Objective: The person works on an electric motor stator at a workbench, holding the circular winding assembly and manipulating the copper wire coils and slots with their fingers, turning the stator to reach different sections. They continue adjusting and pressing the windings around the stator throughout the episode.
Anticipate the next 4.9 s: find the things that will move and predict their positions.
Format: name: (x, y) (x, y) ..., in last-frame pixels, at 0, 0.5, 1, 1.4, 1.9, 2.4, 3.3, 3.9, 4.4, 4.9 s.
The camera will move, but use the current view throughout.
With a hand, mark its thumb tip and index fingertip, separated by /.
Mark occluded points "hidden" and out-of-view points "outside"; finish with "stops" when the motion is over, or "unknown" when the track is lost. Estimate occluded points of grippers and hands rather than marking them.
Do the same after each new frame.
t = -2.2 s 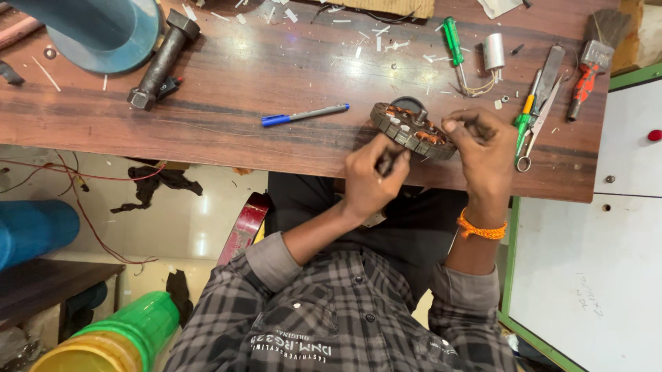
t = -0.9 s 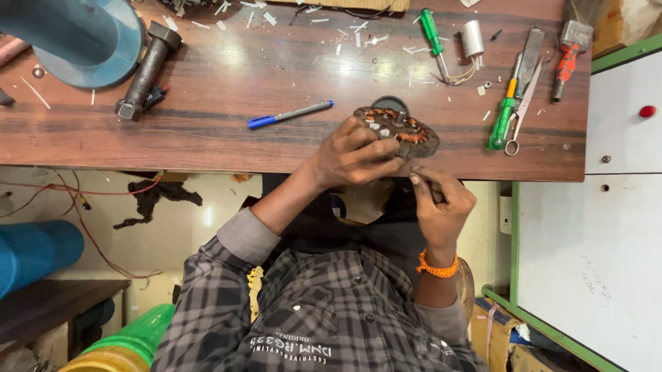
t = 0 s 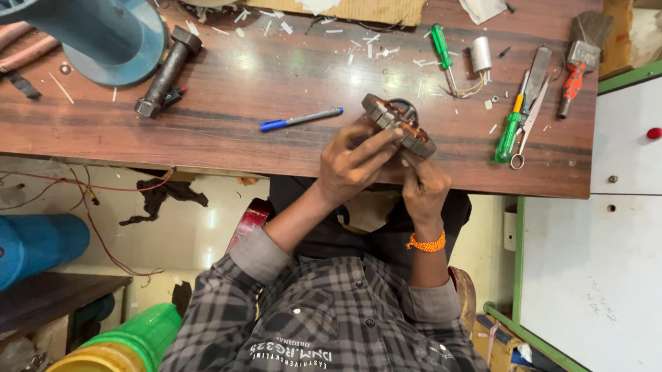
round motor stator with copper windings: (399, 124) (402, 113) (407, 110) (403, 105) (411, 108) (414, 120) (409, 117) (403, 115) (412, 116) (416, 119)
left hand: (386, 155)/(391, 144) (391, 147)/(401, 134) (403, 144)/(404, 136) (407, 140)/(405, 131) (404, 130)/(400, 125) (410, 143)/(437, 100) (405, 161)/(411, 147) (409, 141)/(404, 138) (411, 136)/(407, 139) (413, 140)/(445, 109)
right hand: (410, 160)/(404, 148) (415, 152)/(410, 138) (423, 176)/(425, 164) (427, 120)/(432, 121) (443, 96)/(446, 92) (443, 138)/(446, 133) (414, 172)/(420, 167) (429, 117)/(433, 111) (445, 103)/(448, 102) (456, 151)/(456, 146)

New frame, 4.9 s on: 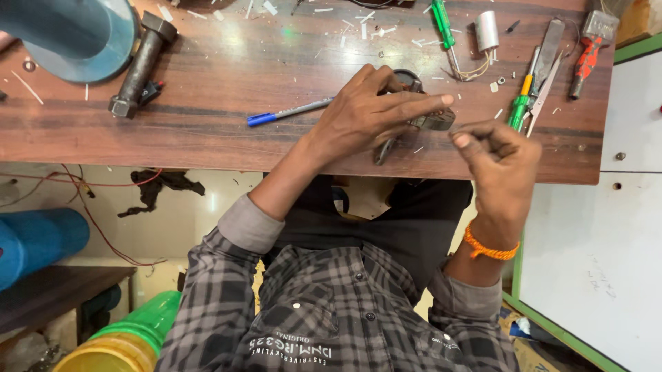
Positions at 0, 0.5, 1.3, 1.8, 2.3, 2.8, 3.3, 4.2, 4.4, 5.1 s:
round motor stator with copper windings: (415, 107) (413, 110) (403, 102) (408, 103) (413, 108) (408, 103) (403, 101) (412, 109) stops
left hand: (412, 129)/(447, 97) (403, 144)/(432, 140) (404, 127)/(393, 126) (418, 138)/(433, 114) (409, 131)/(431, 109) (407, 140)/(407, 131) (406, 128)/(403, 132) (408, 136)/(434, 95) (407, 134)/(425, 91) (402, 128)/(421, 111)
right hand: (458, 140)/(458, 135) (413, 149)/(420, 146) (438, 99)/(444, 95) (469, 104)/(471, 100) (418, 154)/(423, 151) (426, 161)/(432, 156) (432, 104)/(440, 101) (463, 143)/(465, 136) (446, 154)/(449, 150) (402, 155)/(402, 151)

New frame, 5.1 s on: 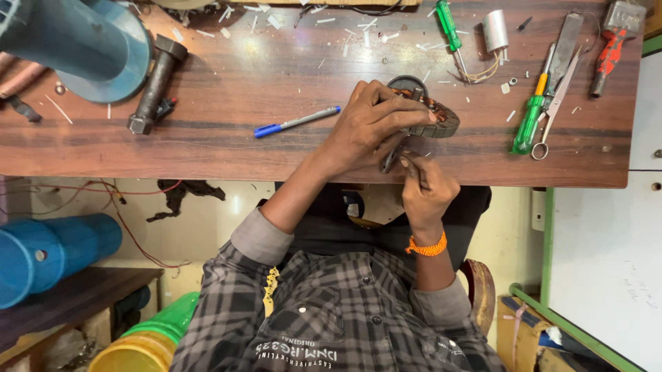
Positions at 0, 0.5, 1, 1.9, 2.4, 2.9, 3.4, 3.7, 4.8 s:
left hand: (409, 133)/(427, 116) (406, 138)/(422, 97) (393, 137)/(416, 110) (423, 150)/(415, 132) (416, 136)/(405, 132) (417, 145)/(412, 139) (409, 140)/(429, 99) (404, 131)/(434, 85) (413, 138)/(406, 136)
right hand: (411, 160)/(412, 156) (402, 165)/(402, 162) (392, 165)/(395, 163) (429, 153)/(433, 152) (445, 108)/(452, 107) (467, 99)/(473, 98) (452, 155)/(456, 149) (420, 149)/(420, 144) (439, 160)/(447, 152)

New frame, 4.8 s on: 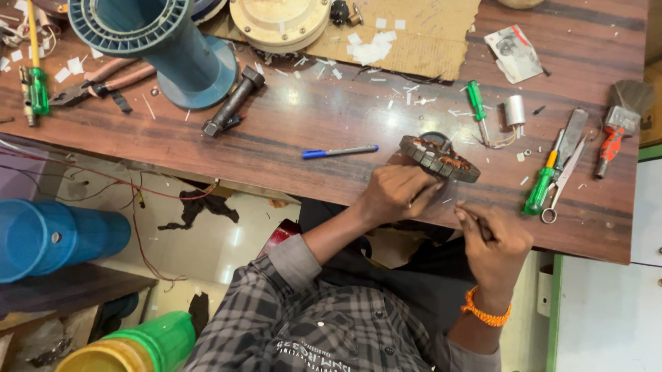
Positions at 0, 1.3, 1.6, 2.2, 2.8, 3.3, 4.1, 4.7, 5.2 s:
left hand: (438, 185)/(433, 181) (440, 188)/(465, 165) (433, 185)/(454, 168) (432, 186)/(457, 159) (431, 187)/(450, 159) (418, 196)/(448, 189) (423, 189)/(431, 183) (433, 187)/(424, 186) (440, 187)/(441, 172)
right hand: (459, 209)/(467, 202) (496, 168)/(502, 165) (473, 197)/(477, 194) (467, 194)/(470, 196) (450, 198)/(454, 196) (444, 202)/(443, 198) (448, 213)/(451, 208) (463, 153)/(466, 147) (476, 155)/(479, 151)

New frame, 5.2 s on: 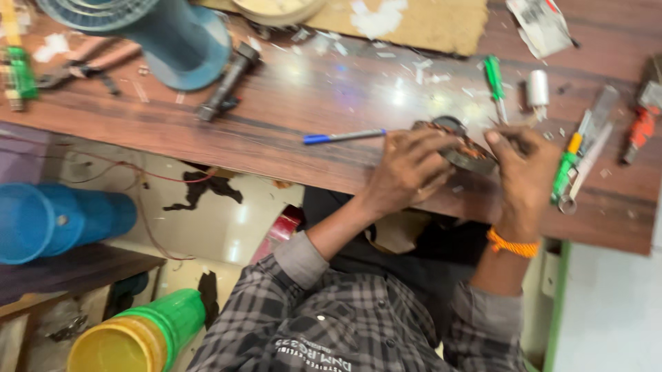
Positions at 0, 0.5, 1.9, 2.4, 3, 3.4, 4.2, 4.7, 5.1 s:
left hand: (451, 173)/(452, 157) (445, 160)/(472, 128) (445, 174)/(441, 167) (456, 173)/(453, 164) (447, 173)/(473, 147) (442, 187)/(450, 173) (446, 178)/(438, 155) (457, 180)/(431, 140) (447, 166)/(428, 130)
right hand: (490, 138)/(494, 133) (491, 175)/(495, 168) (477, 170)/(483, 164) (500, 140)/(505, 141) (459, 186)/(466, 185) (448, 202)/(454, 198) (477, 134)/(483, 127) (466, 158)/(474, 150) (480, 132)/(485, 131)

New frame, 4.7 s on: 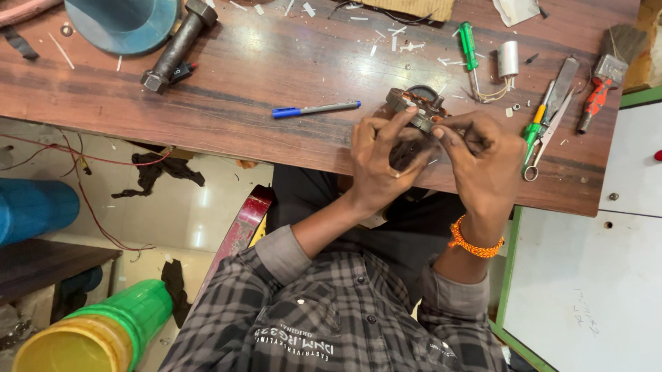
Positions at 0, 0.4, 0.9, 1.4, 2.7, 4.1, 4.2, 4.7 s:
round motor stator with copper windings: (421, 114) (427, 116) (431, 122) (430, 120) (429, 117) (420, 113) (423, 115) (431, 120)
left hand: (432, 152)/(409, 110) (421, 138)/(404, 101) (430, 144)/(466, 122) (413, 156)/(445, 148) (436, 153)/(449, 133) (422, 135)/(420, 139) (424, 136)/(420, 141) (437, 150)/(455, 122)
right hand: (440, 129)/(449, 121) (453, 103)/(457, 102) (474, 132)/(476, 132) (429, 158)/(435, 158) (479, 133)/(482, 133) (450, 110)/(455, 108) (451, 107)/(454, 104) (484, 127)/(484, 127)

